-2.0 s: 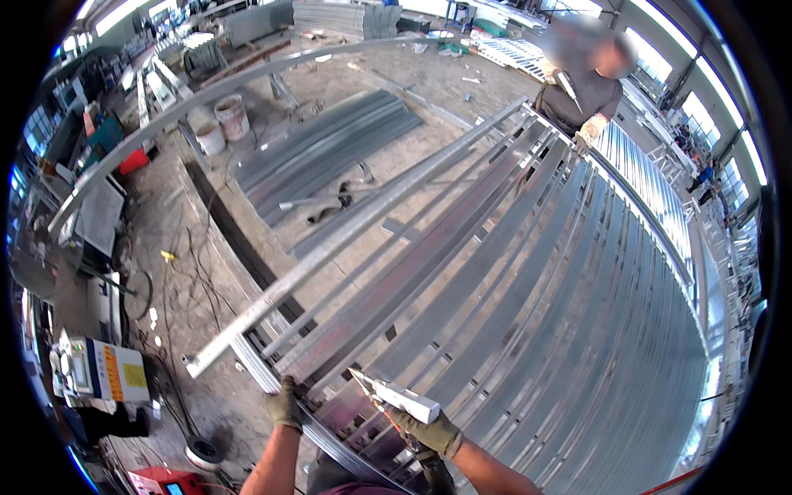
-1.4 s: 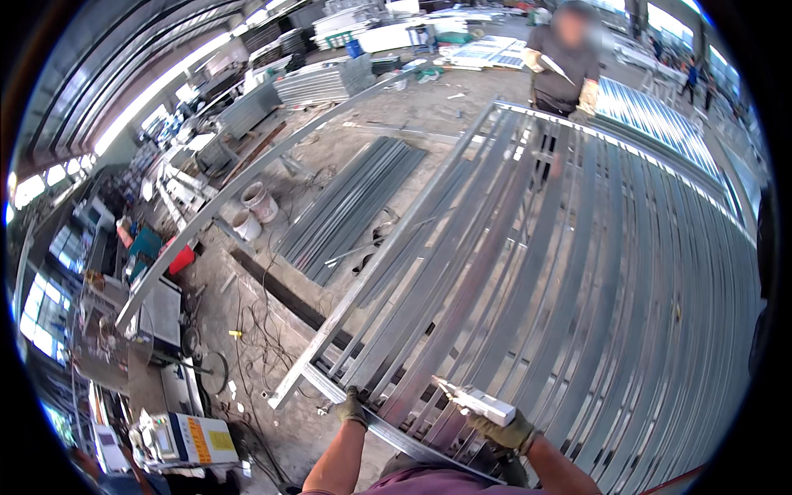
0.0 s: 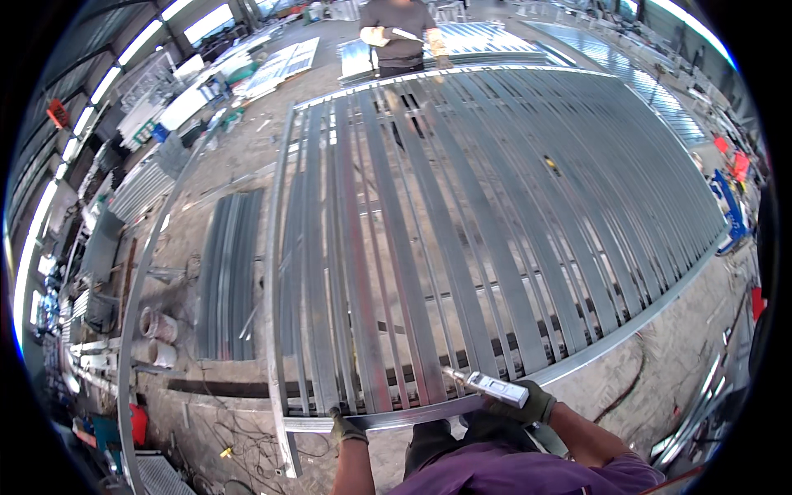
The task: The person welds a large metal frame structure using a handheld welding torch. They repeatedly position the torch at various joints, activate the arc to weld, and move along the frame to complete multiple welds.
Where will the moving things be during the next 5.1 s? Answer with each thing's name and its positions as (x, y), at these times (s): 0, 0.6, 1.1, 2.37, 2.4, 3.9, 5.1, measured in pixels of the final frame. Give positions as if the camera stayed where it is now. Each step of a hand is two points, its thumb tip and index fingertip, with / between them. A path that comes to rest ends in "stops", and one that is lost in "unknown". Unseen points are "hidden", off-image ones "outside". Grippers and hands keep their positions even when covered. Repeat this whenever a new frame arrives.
silver handheld welding torch: (497, 389) (535, 420) (628, 430) (729, 319) (728, 316) (746, 193) (756, 200)
black sleeved torch cable: hidden (576, 462) (619, 474) (705, 379) (709, 371) (741, 225) (740, 234)
left hand: (329, 405)/(339, 404) (360, 438)/(367, 440) (482, 404)/(481, 407) (651, 322)/(646, 333) (651, 318)/(647, 330) (638, 311)/(640, 323) (721, 260)/(718, 256)
right hand: (494, 411)/(487, 394) (531, 441)/(525, 426) (618, 444)/(621, 434) (723, 331)/(723, 330) (724, 327)/(724, 326) (743, 197)/(740, 195) (758, 197)/(754, 196)

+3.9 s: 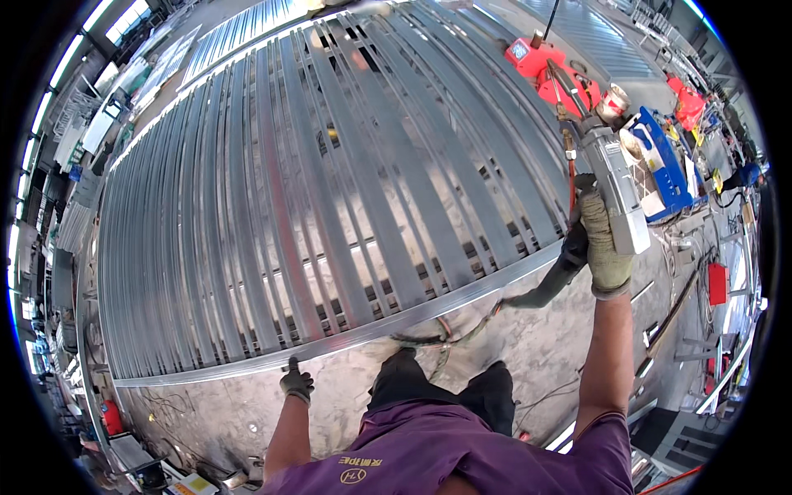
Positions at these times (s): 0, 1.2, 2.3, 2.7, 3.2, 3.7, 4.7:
silver handheld welding torch: (614, 186) (696, 187) (641, 175) (649, 168) (632, 161) stops
black sleeved torch cable: (542, 292) (616, 261) (611, 249) (613, 242) (599, 244) (599, 240) (602, 236)
left hand: (291, 357)/(299, 370) (547, 301)/(544, 290) (587, 301)/(571, 302) (584, 293)/(568, 294) (571, 300)/(559, 302) stops
right hand: (582, 200)/(578, 190) (704, 179)/(689, 176) (639, 167)/(629, 172) (647, 158)/(638, 162) (627, 151)/(620, 161) stops

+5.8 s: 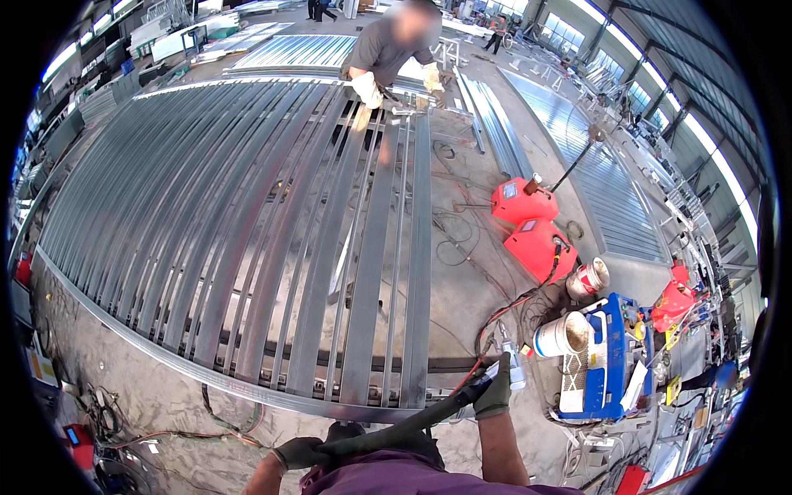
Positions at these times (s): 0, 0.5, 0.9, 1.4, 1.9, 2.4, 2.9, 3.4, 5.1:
silver handheld welding torch: (510, 365) (511, 366) (513, 369) (517, 373) (518, 376) (532, 381) (584, 334) (567, 310) (466, 361)
black sleeved torch cable: (394, 432) (398, 435) (398, 436) (403, 439) (405, 442) (430, 445) (513, 431) (548, 400) (531, 369)
left hand: (330, 459)/(324, 452) (331, 461)/(326, 455) (333, 463)/(329, 456) (335, 466)/(332, 457) (337, 467)/(333, 459) (353, 475)/(350, 464) (429, 444)/(417, 439) (403, 400)/(408, 408) (391, 412)/(400, 416)
right hand: (508, 353)/(493, 361) (511, 355)/(498, 358) (511, 358)/(499, 360) (516, 364)/(505, 364) (518, 367)/(506, 366) (534, 366)/(515, 367) (589, 320)/(569, 331) (570, 318)/(560, 325) (472, 363)/(456, 369)

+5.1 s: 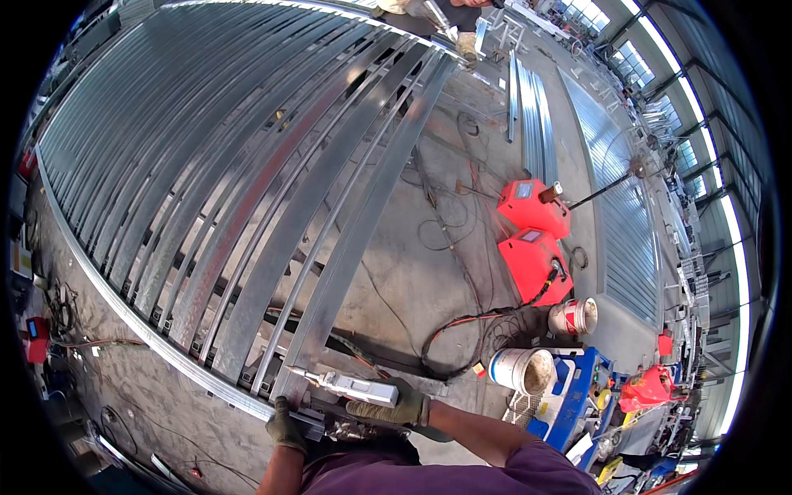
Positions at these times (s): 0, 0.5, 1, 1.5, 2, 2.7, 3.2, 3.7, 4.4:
silver handheld welding torch: (359, 389) (366, 388) (364, 389) (377, 382) (365, 388) (357, 383) (359, 386) (363, 380) (372, 400)
black sleeved torch cable: (433, 433) (436, 434) (431, 438) (446, 432) (433, 418) (426, 412) (429, 415) (431, 418) (441, 431)
left hand: (277, 398)/(289, 404) (276, 396)/(288, 405) (284, 403)/(297, 410) (291, 402)/(300, 404) (297, 408)/(304, 414) (296, 412)/(304, 419) (289, 407)/(305, 413) (286, 405)/(302, 418) (299, 365)/(265, 304)
right hand: (360, 396)/(345, 391) (364, 401)/(352, 388) (373, 382)/(353, 386) (381, 409)/(368, 397) (368, 415)/(359, 400) (358, 407)/(348, 392) (359, 410)/(350, 395) (362, 406)/(354, 389) (371, 423)/(362, 406)

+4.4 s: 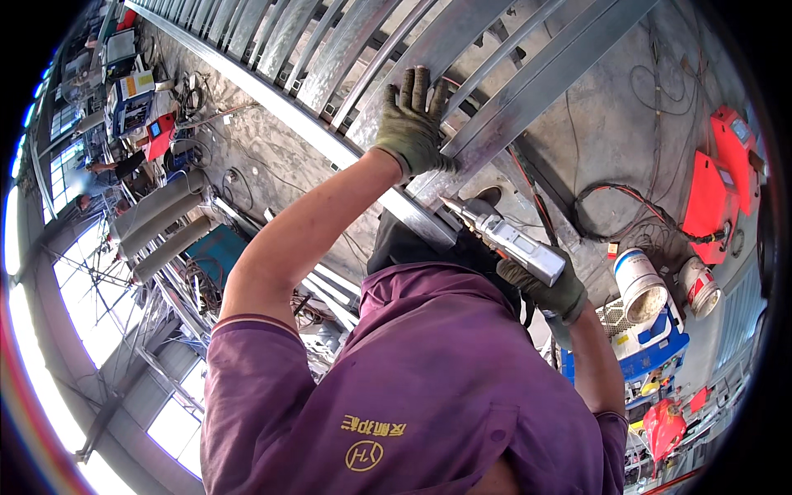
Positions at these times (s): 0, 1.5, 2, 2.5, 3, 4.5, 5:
silver handheld welding torch: (521, 247) (488, 226) (487, 229) (490, 233) (493, 235) (500, 240) (504, 242)
black sleeved torch cable: (559, 332) (552, 308) (552, 310) (554, 313) (554, 313) (561, 317) (565, 318)
right hand: (506, 274)/(507, 246) (476, 249)/(472, 230) (478, 257)/(475, 234) (480, 255)/(477, 233) (478, 262)/(478, 242) (490, 267)/(487, 247) (493, 270)/(491, 248)

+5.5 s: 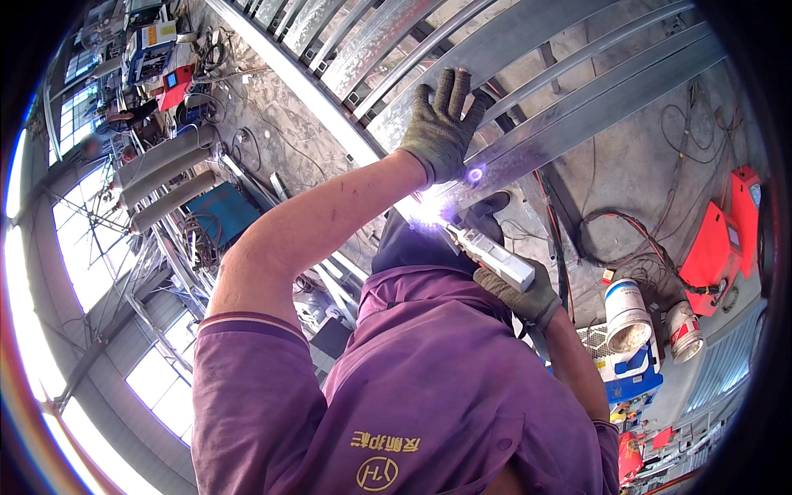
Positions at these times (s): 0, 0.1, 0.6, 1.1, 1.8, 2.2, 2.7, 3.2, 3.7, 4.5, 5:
silver handheld welding torch: (497, 259) (498, 258) (499, 262) (502, 264) (505, 266) (523, 277) (515, 269) (507, 274) (502, 271) (482, 264) (493, 253)
black sleeved torch cable: (540, 343) (541, 342) (542, 345) (543, 346) (544, 346) (544, 358) (529, 356) (525, 360) (526, 357) hidden hidden
right hand: (481, 283)/(485, 262) (481, 283)/(485, 262) (484, 285)/(488, 265) (486, 287)/(491, 267) (488, 289)/(493, 267) (502, 304)/(508, 279) (493, 290)/(500, 265) (484, 296)/(492, 271) (482, 295)/(492, 269) (470, 290)/(481, 272) (487, 280)/(499, 255)

